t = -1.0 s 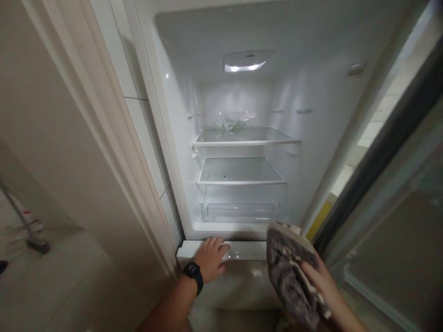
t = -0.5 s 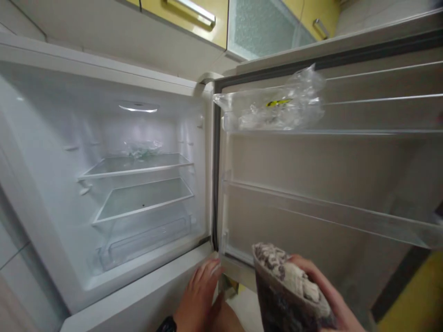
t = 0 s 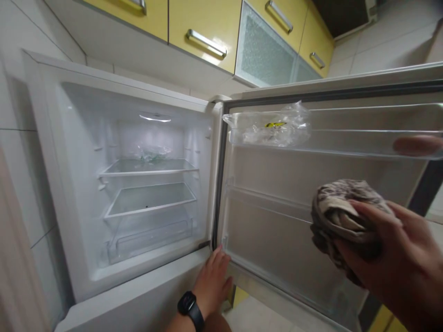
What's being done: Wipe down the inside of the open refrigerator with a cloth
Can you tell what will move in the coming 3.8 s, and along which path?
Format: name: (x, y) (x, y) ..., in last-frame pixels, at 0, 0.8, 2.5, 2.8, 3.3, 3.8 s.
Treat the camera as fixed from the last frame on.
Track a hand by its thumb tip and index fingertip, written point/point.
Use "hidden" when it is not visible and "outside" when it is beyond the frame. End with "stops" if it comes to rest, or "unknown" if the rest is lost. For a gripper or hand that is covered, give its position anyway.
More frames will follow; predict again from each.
grey and beige patterned cloth: hidden (203, 127) (207, 151) (216, 187) (216, 187) (211, 218)
white refrigerator door: (308, 198) (293, 203) (271, 198) (267, 188) (269, 190) (280, 189)
left hand: (228, 278)/(232, 259) (239, 265)/(242, 255) (237, 271)/(237, 252) (236, 269)/(236, 252) (235, 271)/(237, 252) (235, 274)/(238, 255)

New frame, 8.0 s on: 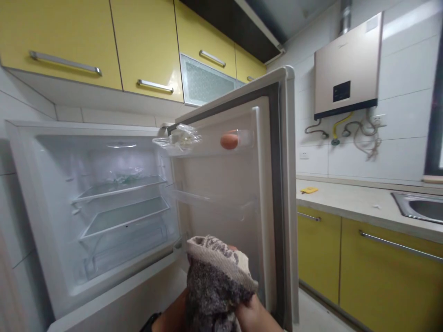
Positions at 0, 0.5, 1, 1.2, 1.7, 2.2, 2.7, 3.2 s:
grey and beige patterned cloth: (216, 281) (225, 291) hidden (146, 22) (241, 103) (276, 267) (283, 331) (292, 162)
white refrigerator door: (225, 194) (223, 188) (211, 206) (213, 206) (230, 218) (225, 196) (225, 201) (234, 219)
right hand: (218, 288)/(218, 248) (268, 277)/(276, 235) (242, 286)/(245, 251) (239, 288)/(238, 254) (266, 262)/(262, 233) (293, 238)/(287, 212) (294, 235)/(284, 214) (290, 239)/(278, 220)

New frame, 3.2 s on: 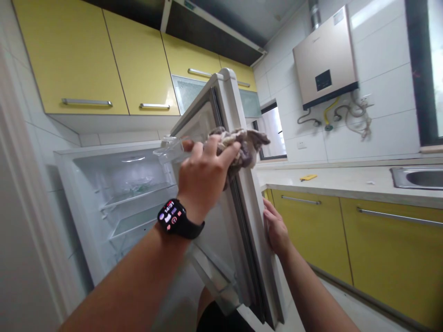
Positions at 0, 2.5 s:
grey and beige patterned cloth: (237, 149) outside
white refrigerator door: (225, 203) (122, 219)
left hand: (224, 160)/(237, 144) outside
right hand: (263, 208)/(256, 198) (93, 293)/(100, 261)

